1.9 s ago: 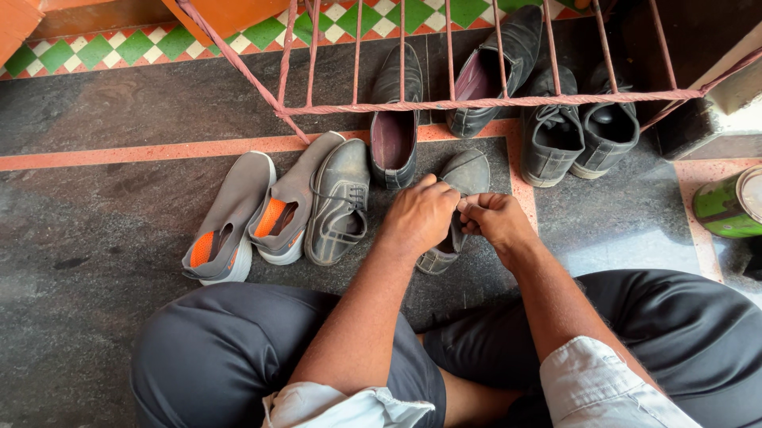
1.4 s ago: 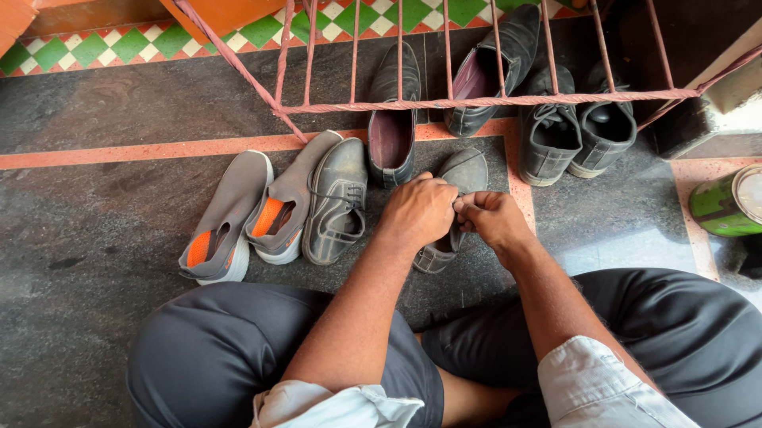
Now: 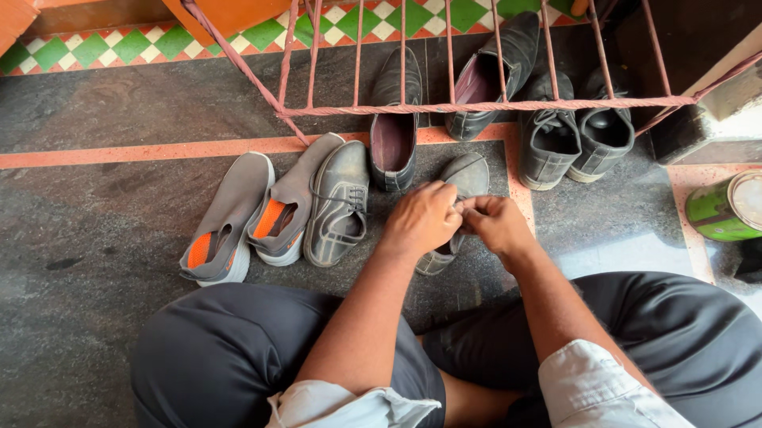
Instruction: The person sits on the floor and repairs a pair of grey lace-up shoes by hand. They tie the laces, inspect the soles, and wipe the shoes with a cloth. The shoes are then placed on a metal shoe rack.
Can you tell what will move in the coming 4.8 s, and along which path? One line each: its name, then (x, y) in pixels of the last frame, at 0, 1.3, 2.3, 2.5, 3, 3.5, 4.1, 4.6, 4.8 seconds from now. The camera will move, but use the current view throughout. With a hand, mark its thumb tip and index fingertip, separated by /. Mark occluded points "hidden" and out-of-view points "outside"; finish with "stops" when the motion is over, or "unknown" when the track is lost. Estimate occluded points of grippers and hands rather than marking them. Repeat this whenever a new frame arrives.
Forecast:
grey lace-up shoe: (454, 214) (440, 223) stops
left hand: (449, 213)/(446, 208) (434, 225)/(430, 224) (433, 217)/(430, 218) (427, 216)/(429, 216) (434, 232)/(433, 218) (435, 231)/(434, 223) (432, 228)/(439, 215) (439, 230)/(438, 224) (450, 222)/(439, 224)
right hand: (461, 209)/(454, 212) (449, 223)/(454, 218) (446, 224)/(446, 224) (445, 226)/(444, 225) (452, 216)/(454, 219) (452, 226)/(453, 222) (446, 220)/(454, 222) (483, 190)/(480, 193) (476, 195)/(474, 201)

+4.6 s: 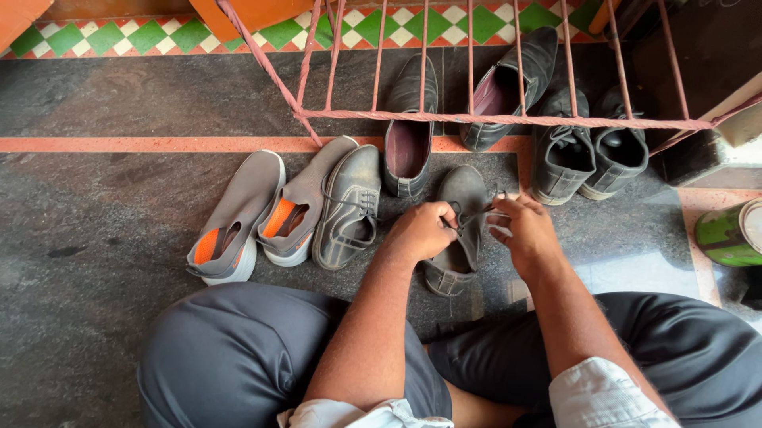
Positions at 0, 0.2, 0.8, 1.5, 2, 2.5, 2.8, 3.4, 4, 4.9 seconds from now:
grey lace-up shoe: (457, 231) (459, 230) (456, 230) (456, 228) (454, 228) (458, 229) (459, 241) (463, 232) (465, 229) (471, 223)
left hand: (454, 235)/(453, 229) (466, 228)/(454, 228) (458, 215)/(450, 223) (448, 216)/(442, 221) (453, 211)/(445, 219) (449, 222)/(443, 226) (457, 235)/(450, 232) (462, 218)/(463, 220) (468, 217)/(469, 221) (472, 212)/(471, 212)
right hand: (501, 198)/(497, 200) (494, 202)/(491, 208) (470, 215)/(471, 219) (480, 222)/(481, 228) (477, 212)/(476, 238) (461, 211)/(463, 211) (456, 226)/(457, 222) (473, 209)/(473, 216) (472, 207)/(471, 217) (480, 206)/(480, 213)

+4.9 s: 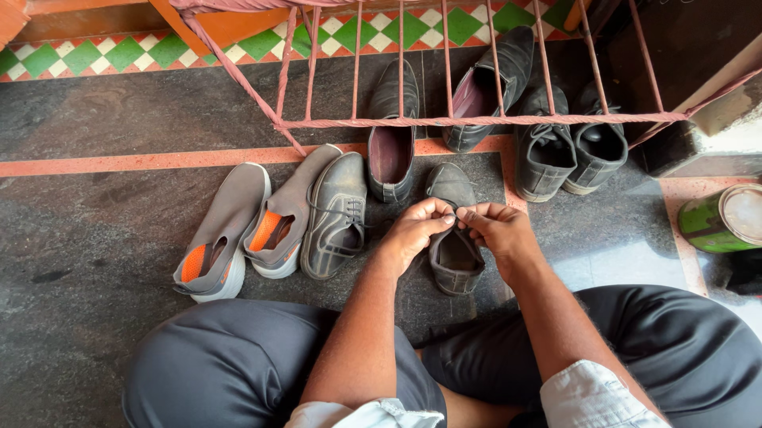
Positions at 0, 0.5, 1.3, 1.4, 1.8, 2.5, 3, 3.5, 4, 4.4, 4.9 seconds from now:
left hand: (454, 218)/(453, 218) (448, 221)/(447, 222) (453, 214)/(452, 213) (452, 217)/(449, 216) (449, 221)/(446, 214) (437, 227)/(430, 217) (446, 221)/(439, 220) (425, 231)/(435, 214) (434, 234)/(435, 211) (443, 226)/(435, 224) (433, 226)/(427, 222)
right hand: (461, 212)/(461, 218) (463, 221)/(465, 216) (465, 214)/(463, 219) (465, 215)/(461, 218) (461, 215)/(458, 222) (462, 230)/(463, 225) (456, 230)/(460, 226) (460, 235)/(463, 229) (459, 236)/(462, 230) (454, 236)/(463, 227) (459, 233)/(467, 226)

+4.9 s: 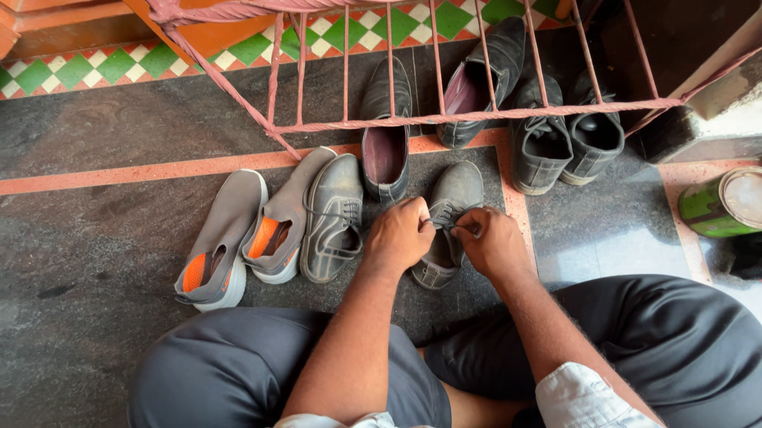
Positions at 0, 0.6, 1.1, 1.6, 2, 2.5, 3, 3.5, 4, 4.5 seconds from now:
grey lace-up shoe: (446, 225) (442, 219) (438, 217) (435, 216) (432, 216) (433, 218) (431, 217) (433, 220) stops
left hand: (428, 227)/(422, 223) (431, 224)/(426, 214) (430, 217)/(426, 214) (415, 221)/(407, 219) (406, 220)/(399, 213) (418, 221)/(412, 214) (404, 225)/(386, 204) (415, 224)/(400, 195) (424, 208)/(420, 204) (399, 229)/(396, 196)
right hand: (455, 233)/(463, 225) (451, 246)/(454, 221) (444, 247)/(447, 220) (444, 248)/(446, 219) (444, 248)/(447, 220) (445, 250)/(447, 220) (446, 249)/(449, 219) (447, 248)/(478, 218) (455, 253)/(469, 225) (450, 246)/(471, 194)

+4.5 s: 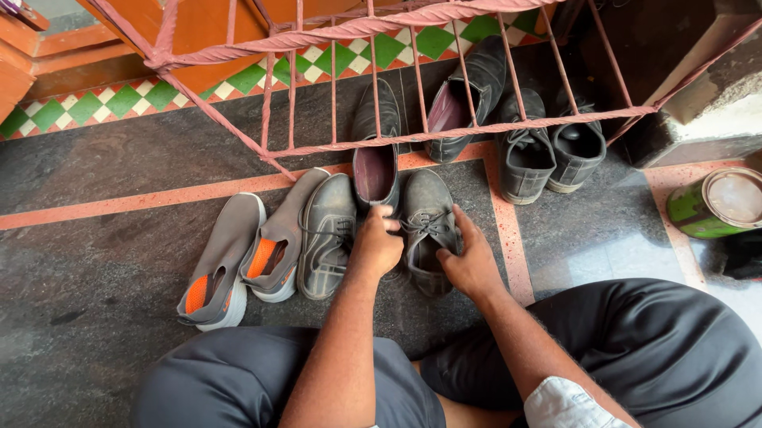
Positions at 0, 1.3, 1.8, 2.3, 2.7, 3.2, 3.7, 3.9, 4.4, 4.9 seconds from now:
grey lace-up shoe: (429, 231) (447, 203) (401, 187) (394, 178) (386, 176) (447, 199) (477, 206) (480, 191) (482, 199) (482, 199)
grey lace-up shoe: (327, 237) (327, 237) (327, 237) (327, 237) (327, 237) (327, 237) (327, 237) (327, 237) (337, 227) (343, 229)
left hand: (392, 241)/(388, 209) (452, 265)/(417, 216) (413, 250)/(392, 211) (403, 244)/(385, 209) (401, 238)/(379, 202) (443, 265)/(430, 229) (468, 247)/(457, 219) (475, 258)/(461, 215) (362, 261)/(330, 240) (356, 259)/(329, 237)
right hand: (441, 255)/(458, 203) (456, 263)/(460, 226) (431, 250)/(447, 206) (432, 252)/(445, 203) (430, 254)/(440, 198) (462, 257)/(483, 225) (490, 247)/(504, 225) (493, 236)/(511, 214) (431, 278)/(428, 262) (436, 293)/(435, 275)

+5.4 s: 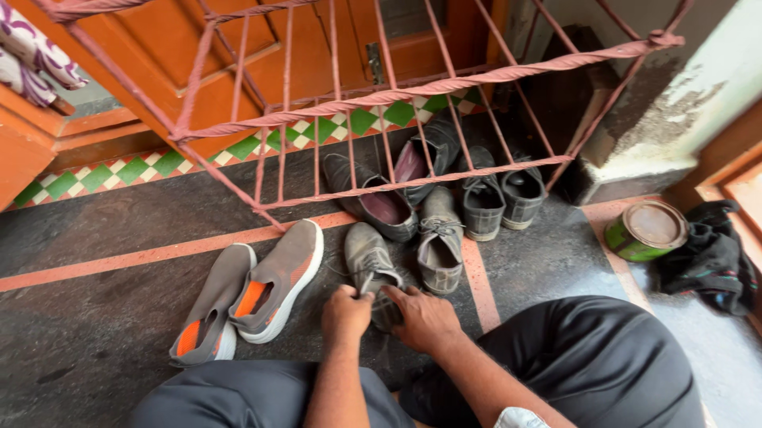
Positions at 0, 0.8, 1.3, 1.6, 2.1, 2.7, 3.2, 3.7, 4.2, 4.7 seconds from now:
grey lace-up shoe: (375, 273) (362, 270) (375, 261) (376, 259) (370, 263) (375, 283) (377, 284) (374, 285) (380, 293) (374, 295)
left hand: (371, 294)/(356, 293) (361, 289)/(356, 294) (387, 311)/(369, 289) (392, 308)/(374, 290) (375, 291)/(353, 283) (376, 304)/(350, 277) (377, 308)/(355, 270) (367, 289)/(356, 269) (374, 295)/(364, 272) (358, 287)/(360, 264)
right hand: (399, 334)/(389, 289) (395, 329)/(389, 295) (406, 316)/(403, 301) (403, 324)/(387, 277) (387, 318)/(395, 305) (404, 304)/(400, 296) (405, 302)/(398, 289) (398, 314)/(383, 284) (401, 303)/(403, 275) (397, 277)/(401, 267)

